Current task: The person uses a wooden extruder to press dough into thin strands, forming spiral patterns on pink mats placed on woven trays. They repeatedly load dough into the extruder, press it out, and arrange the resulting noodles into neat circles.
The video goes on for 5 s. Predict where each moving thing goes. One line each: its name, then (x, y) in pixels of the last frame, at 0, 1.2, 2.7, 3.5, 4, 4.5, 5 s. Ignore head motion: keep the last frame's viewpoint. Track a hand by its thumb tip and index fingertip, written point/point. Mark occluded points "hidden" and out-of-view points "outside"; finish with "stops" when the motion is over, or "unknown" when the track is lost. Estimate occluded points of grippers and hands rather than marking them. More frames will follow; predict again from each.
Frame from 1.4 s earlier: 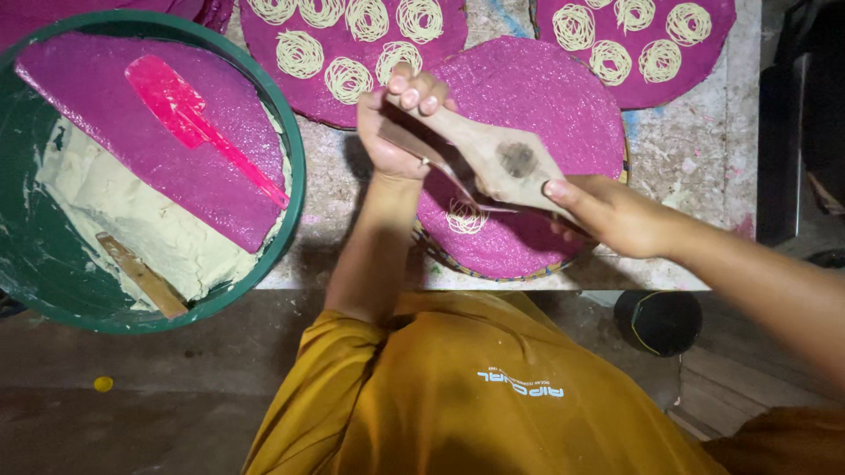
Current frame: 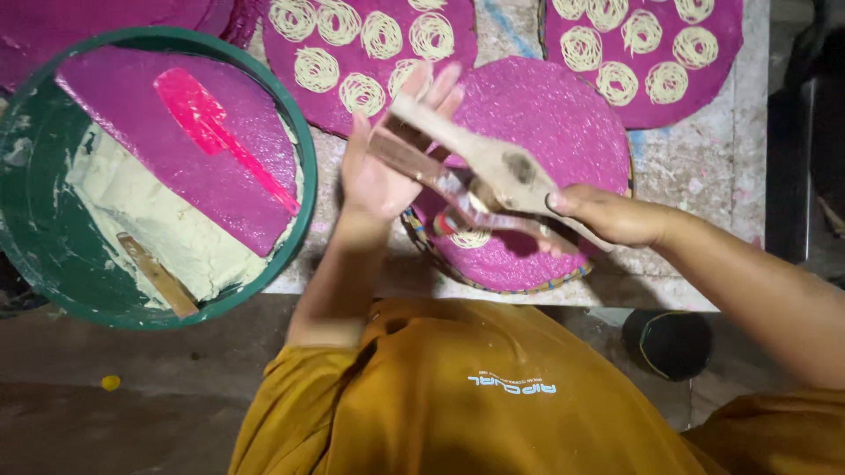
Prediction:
wooden dough extruder: (488, 178) (465, 99) (476, 75) (493, 38) (539, 13) (412, 295) (241, 394)
left hand: (368, 122)/(416, 91) (355, 36)/(372, 44) outside/(398, 15) outside (445, 67)/(442, 35) (452, 265)/(442, 262) (149, 426)/(179, 395)
right hand: (559, 191)/(541, 223) (517, 116)/(524, 137) (519, 86)/(525, 120) (540, 55)/(549, 96) (570, 53)/(568, 90) (509, 324)/(545, 246) (368, 398)/(399, 344)

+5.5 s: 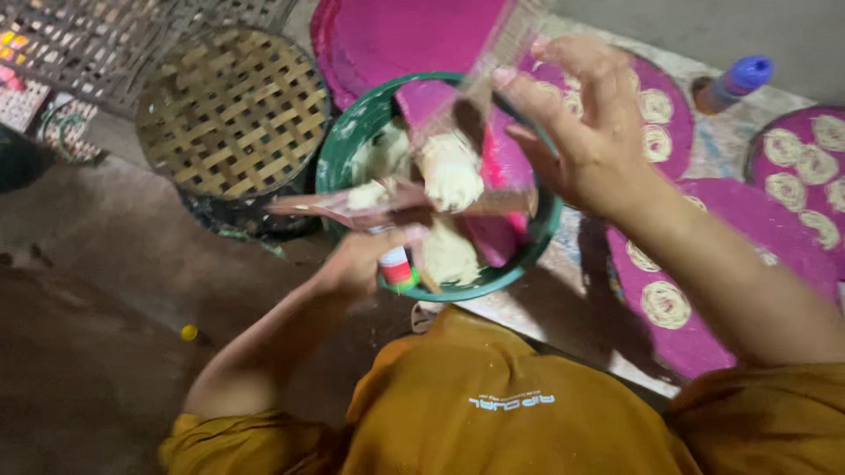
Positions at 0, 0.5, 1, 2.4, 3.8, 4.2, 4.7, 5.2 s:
wooden dough extruder: (422, 185) (318, 167) (304, 170) (460, 180) (437, 184) (413, 176) (383, 153) (375, 131)
flat wooden spatula: (422, 264) (392, 207) hidden (511, 216) (477, 196) (493, 197) (459, 168) (440, 150)
left hand: (406, 238)/(421, 225) (345, 185)/(340, 168) (334, 184)/(337, 170) (458, 219)/(463, 185) (454, 206)/(462, 174) (435, 189)/(434, 149) (418, 170)/(399, 125) (393, 143)/(375, 103)
right hand: (506, 148)/(508, 112) (407, 221)/(409, 209) (392, 183)/(393, 182) (607, 220)/(584, 202) (550, 205)/(538, 191) (567, 218)/(551, 197) (514, 199)/(510, 171) (477, 197)/(468, 169)

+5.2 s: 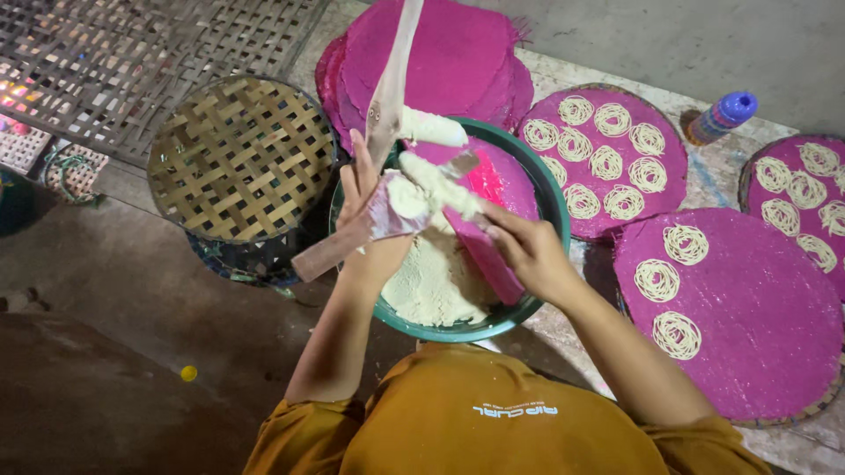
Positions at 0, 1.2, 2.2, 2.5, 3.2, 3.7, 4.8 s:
wooden dough extruder: (396, 185) (784, 398) outside outside outside (813, 351) (802, 327)
flat wooden spatula: (456, 195) (438, 310) stops
woven tray with pink mat: (729, 314) (729, 314) (750, 336) (753, 341) (761, 337) stops
left hand: (413, 195)/(396, 158) (715, 412)/(739, 375) (655, 307)/(643, 269) (689, 260)/(682, 237) (758, 279)/(790, 258) (719, 253)/(743, 250) (689, 292)/(688, 293)
right hand: (496, 244)/(486, 216) outside outside outside outside/(836, 410) outside/(831, 440) outside/(808, 379)

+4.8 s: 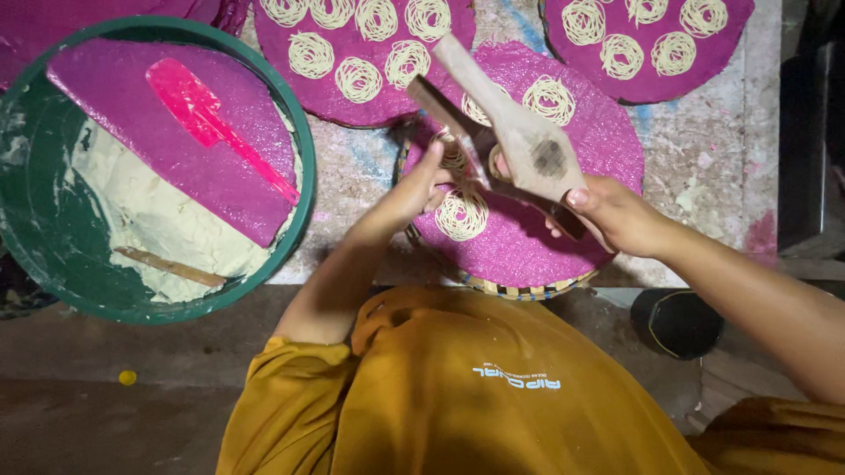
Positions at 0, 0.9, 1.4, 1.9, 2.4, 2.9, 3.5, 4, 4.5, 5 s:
wooden dough extruder: (526, 156) (563, 222) (566, 222) (579, 211) (607, 194) (553, 151) (533, 132) (558, 127) (611, 104) (618, 113)
left hand: (439, 151)/(455, 148) (469, 128)/(485, 133) (475, 126)/(493, 132) (488, 115)/(526, 135) (505, 206)/(504, 164) (438, 55)/(470, 74) (425, 37)/(453, 59) (477, 50)/(519, 68) (512, 129)/(502, 86) (522, 3)/(549, 38)
right hand: (575, 191)/(546, 205) (621, 257)/(598, 296) (619, 259)/(601, 300) (638, 251)/(618, 277) (663, 240)/(621, 249) (604, 178)/(592, 213) (584, 158)/(582, 193) (612, 152)/(606, 182) (655, 141)/(625, 166) (666, 139)/(650, 178)

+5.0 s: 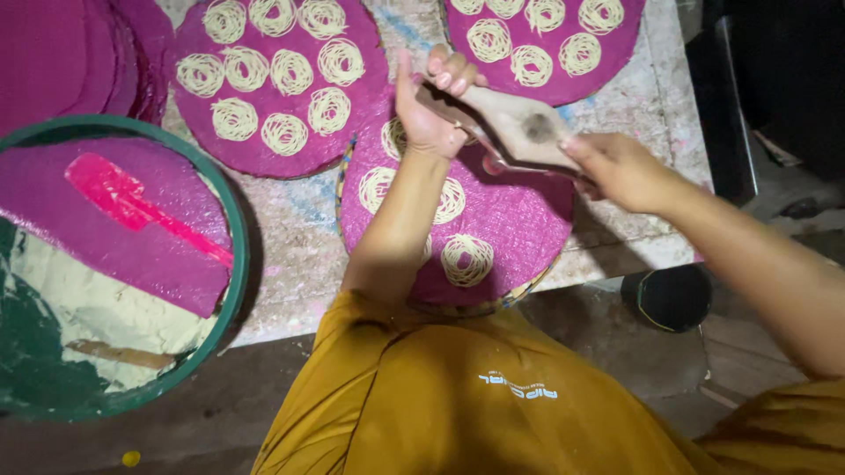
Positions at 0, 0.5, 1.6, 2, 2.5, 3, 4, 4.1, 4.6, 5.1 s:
wooden dough extruder: (515, 129) (520, 120) (561, 103) (545, 201) (540, 208) (546, 202) (613, 182) (603, 184) outside (74, 384)
left hand: (399, 47)/(430, 74) (414, 40)/(438, 66) (476, 150)/(476, 109) (432, 115)/(473, 131) (437, 127)/(464, 154) (452, 127)/(476, 151) (518, 229)/(545, 176) (532, 229)/(557, 177) outside/(349, 474) (86, 403)/(109, 372)
right hand: (567, 144)/(567, 181) (565, 135)/(572, 169) (601, 134)/(591, 167) (595, 210)/(594, 252) (586, 220)/(585, 236) (598, 221)/(597, 240) (653, 224)/(626, 248) (626, 246)/(615, 248) outside/(404, 414) (237, 417)/(259, 376)

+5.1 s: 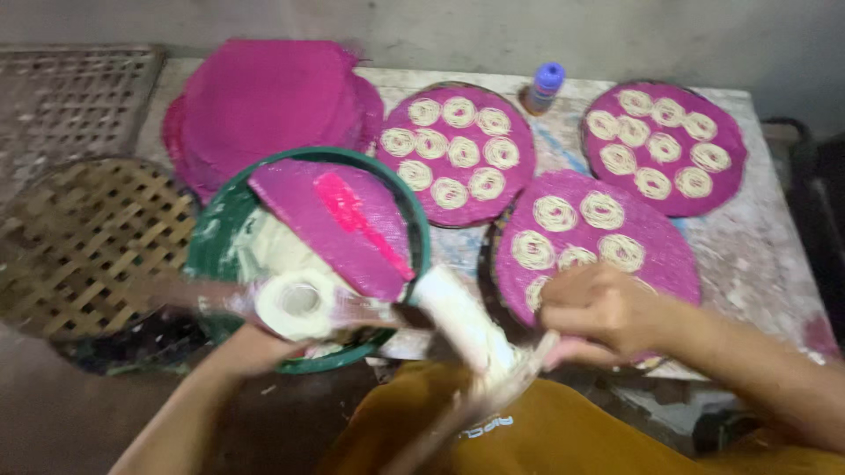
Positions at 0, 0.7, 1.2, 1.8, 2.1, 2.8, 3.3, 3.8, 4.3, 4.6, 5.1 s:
wooden dough extruder: (370, 317) (192, 273) (198, 279) (195, 274) (249, 277) (255, 275) (240, 273) (248, 260) (248, 263) (188, 240) (185, 217)
flat wooden spatula: (303, 331) (295, 321) (317, 278) (336, 314) (311, 268) (265, 294) (250, 296) (255, 275) (255, 283) (271, 230) (297, 232)
left hand: (333, 347)/(348, 329) (226, 289)/(211, 279) (231, 294)/(222, 283) (228, 285)/(185, 255) (270, 298)/(257, 254) (272, 295)/(256, 249) (262, 285)/(227, 228) (272, 279)/(258, 234) (268, 279)/(242, 225) (231, 248)/(187, 207) (228, 232)/(178, 187)
right hand: (540, 359)/(559, 331) (311, 335)/(308, 320) (337, 282)/(335, 271) (352, 314)/(349, 307) (318, 270)/(328, 272) (294, 297)/(279, 281) (272, 297)/(265, 285) (297, 263)/(281, 251) (284, 277)/(268, 262) (301, 247)/(293, 228) (323, 259)/(310, 247)

